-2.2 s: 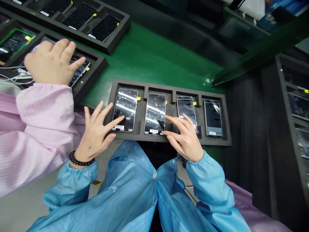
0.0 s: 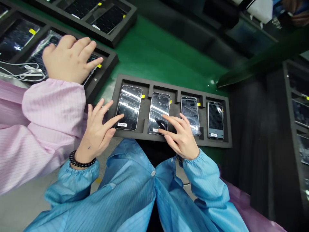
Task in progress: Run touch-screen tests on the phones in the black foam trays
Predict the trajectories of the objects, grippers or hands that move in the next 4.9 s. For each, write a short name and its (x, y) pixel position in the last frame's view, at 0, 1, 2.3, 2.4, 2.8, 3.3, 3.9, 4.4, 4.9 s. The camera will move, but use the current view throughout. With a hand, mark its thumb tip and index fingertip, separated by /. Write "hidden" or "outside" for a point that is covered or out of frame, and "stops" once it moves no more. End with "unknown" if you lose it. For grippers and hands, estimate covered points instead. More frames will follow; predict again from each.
left hand: (114, 127)/(126, 115) (133, 122)/(139, 110) (137, 98)/(141, 89) (137, 98)/(141, 90) (138, 98)/(143, 92) (128, 97)/(128, 91) (130, 98)/(129, 92) (130, 106)/(129, 97) (130, 106)/(128, 96)
right hand: (166, 134)/(159, 132) (170, 116)/(163, 113) (157, 101)/(154, 95) (157, 101)/(154, 96) (156, 100)/(153, 96) (163, 102)/(161, 98) (171, 102)/(168, 100) (170, 106)/(168, 103) (169, 108)/(168, 104)

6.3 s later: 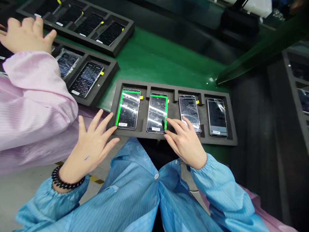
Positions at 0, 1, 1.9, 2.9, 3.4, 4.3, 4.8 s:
left hand: (117, 138)/(117, 128) (139, 99)/(140, 92) (139, 117)/(140, 108) (139, 119)/(140, 108) (131, 139)/(137, 129) (126, 136)/(135, 128) (115, 133)/(116, 128)
right hand: (165, 133)/(165, 133) (154, 100)/(152, 96) (151, 112)/(150, 109) (149, 131)/(148, 126) (147, 135)/(147, 133) (151, 135)/(148, 133) (172, 132)/(170, 135)

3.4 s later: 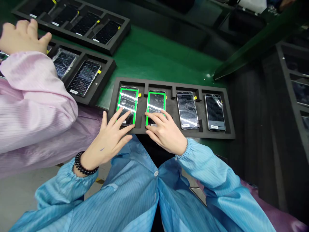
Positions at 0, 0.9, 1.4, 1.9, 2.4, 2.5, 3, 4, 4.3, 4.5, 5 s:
left hand: (131, 135)/(135, 126) (126, 132)/(134, 125) (114, 129)/(115, 125) (103, 86)/(115, 84) (109, 52)/(113, 52) (110, 54)/(114, 54) (113, 53)/(119, 52) stops
right hand: (145, 131)/(146, 130) (150, 130)/(147, 129) (171, 127)/(169, 131) (168, 126)/(164, 127) (119, 131)/(118, 126) (119, 129)/(117, 124) (150, 105)/(144, 101) (129, 124)/(127, 122) (124, 114)/(124, 111) (131, 94)/(131, 92) (131, 102)/(130, 100)

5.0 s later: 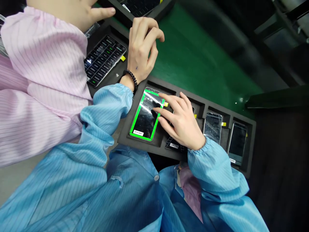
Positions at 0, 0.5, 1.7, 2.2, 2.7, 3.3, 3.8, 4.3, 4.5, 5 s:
right hand: (159, 116)/(155, 109) (155, 122)/(149, 110) (162, 109)/(159, 102) (148, 126)/(146, 117) (133, 143)/(132, 134) (143, 140)/(135, 134) (202, 126)/(191, 121) (196, 129)/(189, 119) (206, 124)/(198, 112) (150, 100)/(148, 93)

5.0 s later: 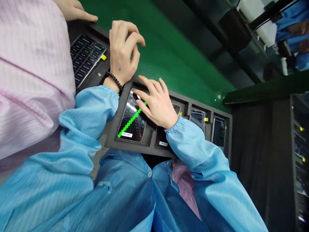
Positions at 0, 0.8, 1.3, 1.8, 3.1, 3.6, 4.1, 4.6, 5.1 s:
left hand: (134, 44)/(148, 46) (131, 44)/(141, 47) (131, 43)/(141, 47) (131, 41)/(141, 46) (138, 42)/(143, 47) (130, 41)/(141, 44) (123, 45)/(138, 46) (122, 46)/(136, 47) (121, 44)/(135, 46)
right hand: (136, 101)/(134, 93) (134, 113)/(134, 105) (137, 129)/(135, 120) (138, 146)/(137, 136) (166, 113)/(163, 104) (167, 124)/(165, 114) (169, 135)/(166, 126) (171, 150)/(169, 139) (175, 153)/(171, 152)

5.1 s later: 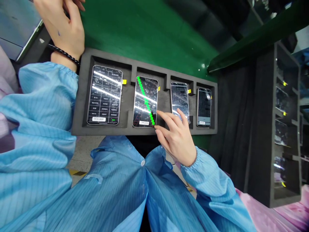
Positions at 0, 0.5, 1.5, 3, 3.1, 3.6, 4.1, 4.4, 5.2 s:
black foam tray with four phones: (164, 102) (164, 102) (164, 102) (164, 102) (164, 102) (163, 106) (165, 119) stops
left hand: (61, 3)/(83, 5) (63, 4)/(87, 10) outside/(84, 6) outside/(82, 7) outside/(83, 8) (71, 52)/(75, 39) (70, 102)/(72, 75) (107, 106)/(112, 83) (97, 108)/(100, 82)
right hand: (156, 129)/(154, 130) (160, 92)/(157, 86) (152, 105)/(151, 97) (155, 120)/(146, 115) (184, 113)/(175, 102) (216, 113)/(226, 104) (211, 128)/(234, 116) (168, 115)/(165, 101) (168, 114)/(166, 101)

